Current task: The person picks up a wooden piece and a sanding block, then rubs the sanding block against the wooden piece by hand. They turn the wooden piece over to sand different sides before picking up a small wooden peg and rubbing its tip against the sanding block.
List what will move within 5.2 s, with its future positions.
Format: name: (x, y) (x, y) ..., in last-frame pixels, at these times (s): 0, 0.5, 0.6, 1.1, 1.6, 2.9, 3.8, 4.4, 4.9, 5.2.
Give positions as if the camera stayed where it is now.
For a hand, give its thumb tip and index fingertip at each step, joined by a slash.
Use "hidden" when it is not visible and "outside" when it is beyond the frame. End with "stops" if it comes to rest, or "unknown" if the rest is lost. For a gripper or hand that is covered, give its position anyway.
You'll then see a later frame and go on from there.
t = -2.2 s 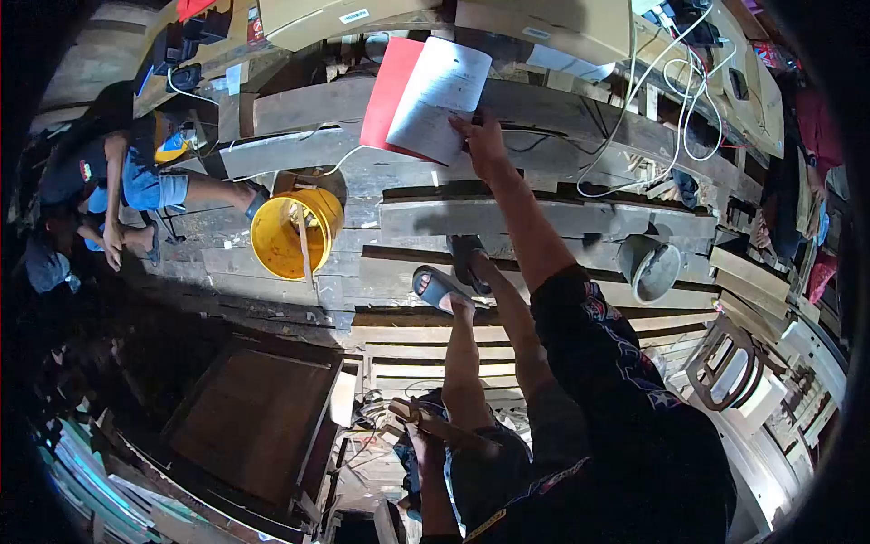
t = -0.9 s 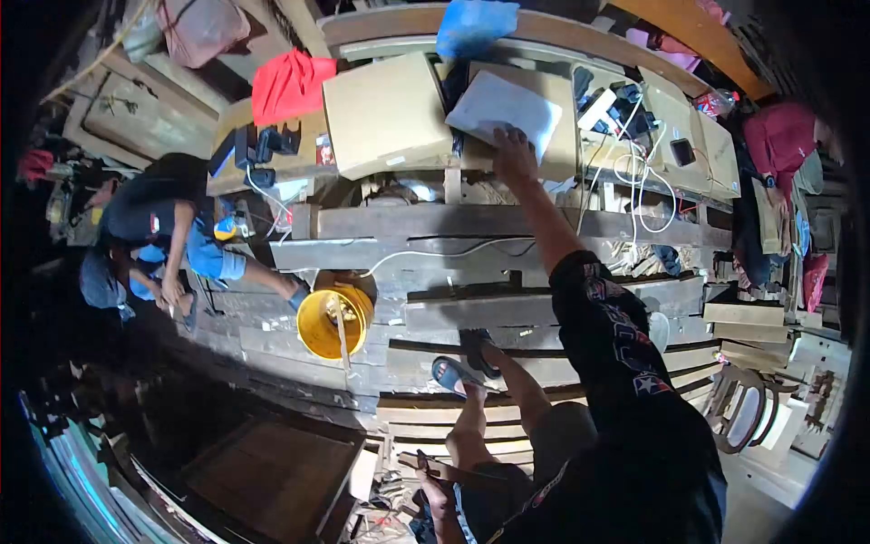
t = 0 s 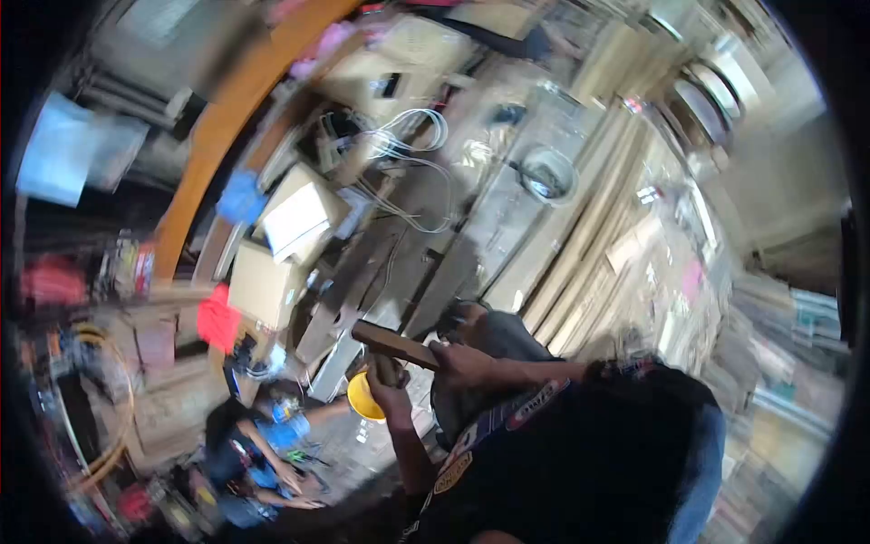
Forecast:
wooden sanding block with reddish sandpaper: (397, 345) (498, 236) (521, 222) (551, 177) (494, 163) (491, 206) (490, 199) (453, 156) (424, 67) (441, 64)
small pointed wooden piece: (385, 367) (482, 260) (509, 229) hidden hidden (482, 208) (475, 203) (456, 170) hidden hidden
left hand: (370, 360)/(382, 356) (474, 239)/(484, 245) (507, 203)/(515, 210) (535, 141)/(541, 160) (464, 142)/(481, 153) (471, 210)/(478, 214) (474, 199)/(479, 204) (443, 164)/(450, 171) (412, 80)/(417, 80) (430, 65)/(435, 74)
right hand: (441, 378)/(430, 347) (513, 291)/(516, 268) (536, 273)/(540, 250) (571, 224)/(569, 198) (533, 198)/(522, 178) (389, 102)/(367, 104) (434, 119)/(425, 108) (485, 148)/(460, 152) (466, 83)/(446, 62) (474, 90)/(467, 62)

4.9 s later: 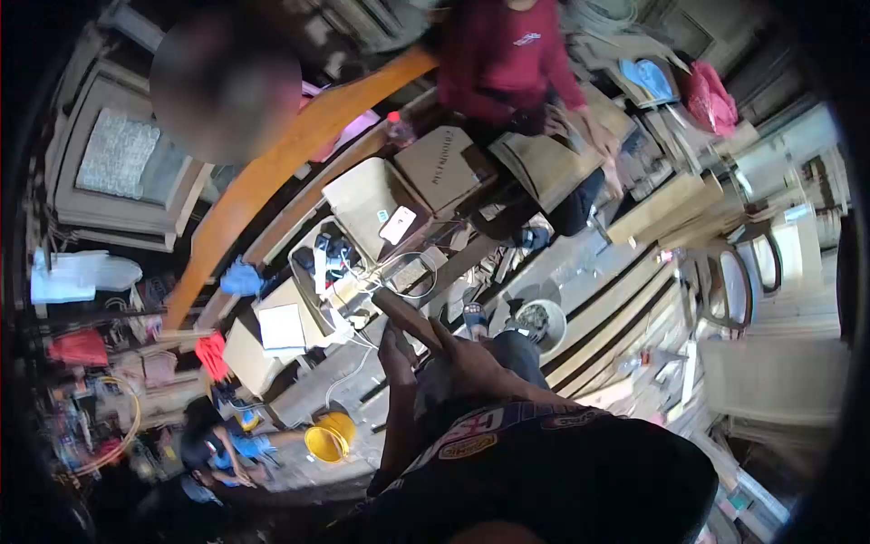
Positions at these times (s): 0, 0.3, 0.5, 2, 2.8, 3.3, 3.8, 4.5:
wooden sanding block with reddish sandpaper: (411, 318) (424, 337) (466, 338) (714, 410) (785, 315) (779, 325) (754, 345) (745, 339)
small pointed wooden piece: hidden hidden hidden (702, 400) (781, 306) (789, 282) (800, 271) (807, 277)
left hand: (392, 332)/(403, 317) (412, 333)/(421, 329) (431, 334)/(443, 338) (713, 391)/(704, 393) (785, 297)/(782, 304) (791, 277)/(788, 287) (801, 266)/(799, 274) (807, 281)/(804, 277)
right hand: (445, 362)/(438, 318) (443, 385)/(456, 342) (455, 392)/(485, 354) (686, 430)/(708, 425) (770, 328)/(784, 330) (774, 326)/(777, 333) (755, 338)/(751, 338) (751, 328)/(744, 336)

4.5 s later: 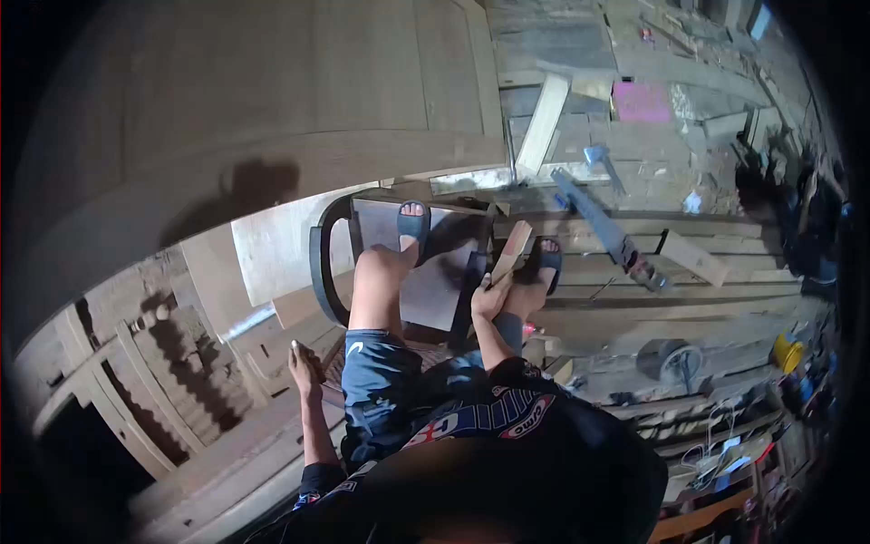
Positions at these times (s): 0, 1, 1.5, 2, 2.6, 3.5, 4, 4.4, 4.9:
wooden sanding block with reddish sandpaper: (510, 257) (516, 256) (503, 268) (500, 288) (350, 299) (356, 234) (356, 245) (359, 239) (344, 236)
small pointed wooden piece: (296, 354) (454, 197) (383, 233) (253, 290) (324, 218) (344, 194) (338, 194) stops
left hand: (292, 340)/(304, 351) (452, 199)/(460, 200) (375, 233)/(394, 232) (250, 298)/(250, 284) (316, 218)/(324, 215) (341, 203)/(351, 188) (340, 203)/(345, 187) (341, 203)/(347, 194) (328, 210)/(339, 203)
right hand: (490, 276)/(511, 269) (490, 268)/(511, 275) (484, 276)/(507, 280) (476, 279)/(500, 292) (362, 299)/(368, 305) (375, 251)/(368, 240) (377, 259)/(364, 255) (381, 255)/(368, 250) (370, 252)/(357, 247)

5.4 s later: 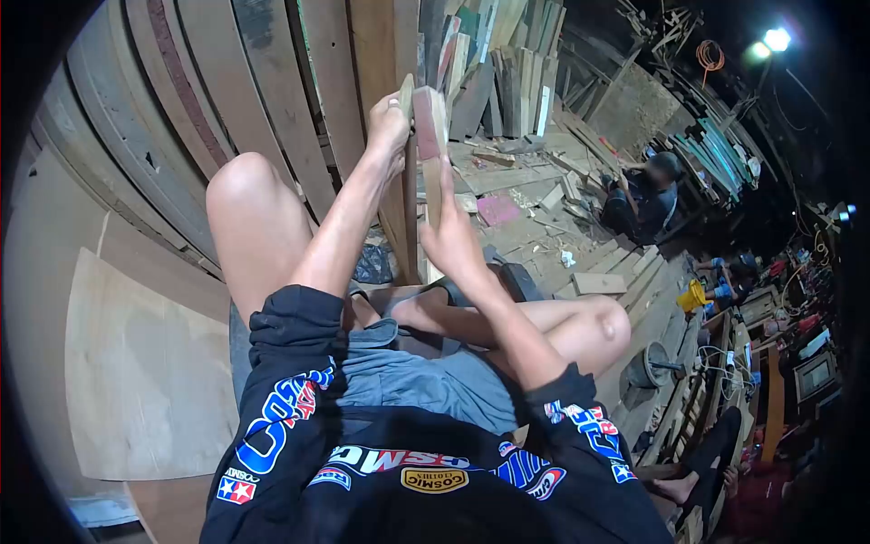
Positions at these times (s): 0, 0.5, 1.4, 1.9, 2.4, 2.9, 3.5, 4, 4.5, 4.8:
wooden sanding block with reddish sandpaper: (431, 150) (437, 158) (428, 146) (423, 122) (427, 156) (424, 133) (426, 167) (430, 141) (426, 122) (423, 117)
small pointed wooden piece: (406, 99) (406, 97) (401, 88) (393, 112) (390, 99) (387, 110) (396, 93) (397, 102) (401, 111) (405, 106)
left hand: (400, 93)/(418, 90) (404, 86)/(424, 90) (395, 89)/(403, 92) (387, 86)/(405, 85) (385, 84)/(408, 81) (387, 85)/(412, 80) (388, 89)/(407, 78) stops
right hand: (429, 220)/(454, 154) (433, 229)/(458, 165) (431, 221)/(449, 155) (434, 203)/(445, 137) (441, 234)/(450, 167) (438, 210)/(447, 145) (441, 238)/(445, 170) (439, 221)/(451, 154) (431, 208)/(447, 141) (434, 197)/(448, 130)

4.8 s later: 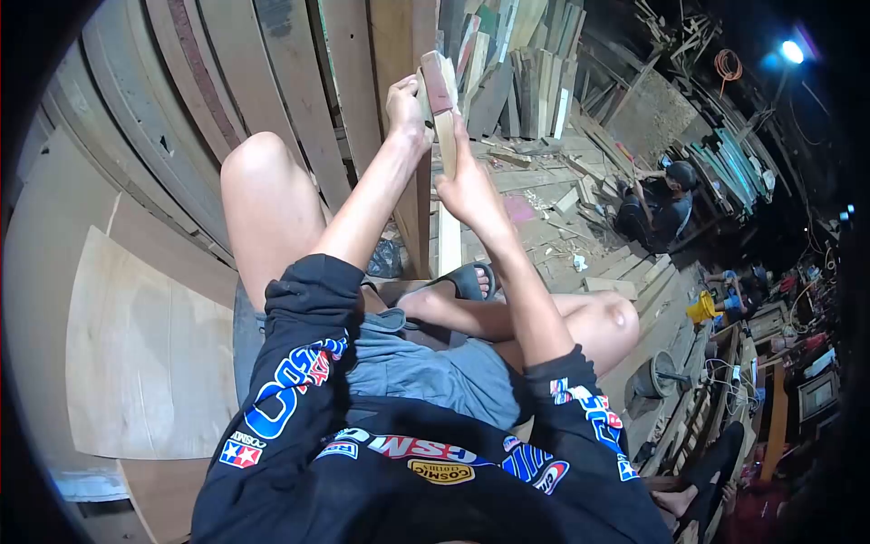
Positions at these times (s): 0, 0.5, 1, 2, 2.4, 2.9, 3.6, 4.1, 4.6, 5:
wooden sanding block with reddish sandpaper: (440, 109) (445, 148) (444, 131) (448, 162) (443, 160) (443, 118) (441, 161) (446, 150) (443, 153) (444, 120)
right hand: (449, 189)/(465, 122) (447, 216)/(469, 146) (453, 206)/(469, 135) (457, 233)/(471, 164) (454, 229)/(464, 162) (456, 194)/(464, 126) (459, 239)/(467, 166) (446, 224)/(470, 159) (443, 230)/(466, 163) (441, 195)/(463, 134)

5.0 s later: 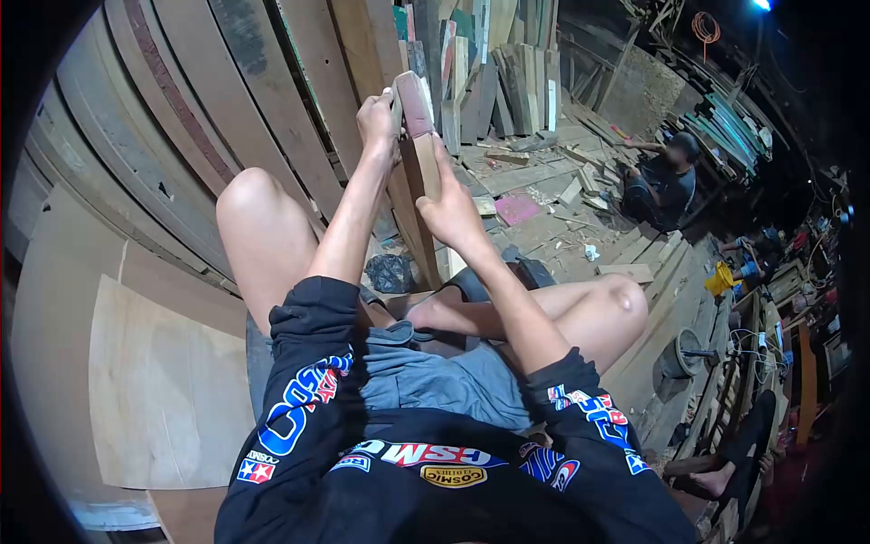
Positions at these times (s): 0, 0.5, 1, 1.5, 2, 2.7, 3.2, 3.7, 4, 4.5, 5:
wooden sanding block with reddish sandpaper: (420, 131) (421, 147) (423, 136) (426, 129) (422, 143) (421, 129) (424, 137) (450, 123) (483, 128) (438, 141) (422, 146)
right hand: (429, 205)/(441, 141) (436, 216)/(444, 147) (435, 208)/(444, 144) (440, 201)/(447, 137) (436, 209)/(444, 145) (431, 202)/(440, 139) (437, 204)/(443, 138) (448, 176)/(468, 136) (468, 162)/(480, 153) (431, 171)/(457, 141) (421, 198)/(438, 145)

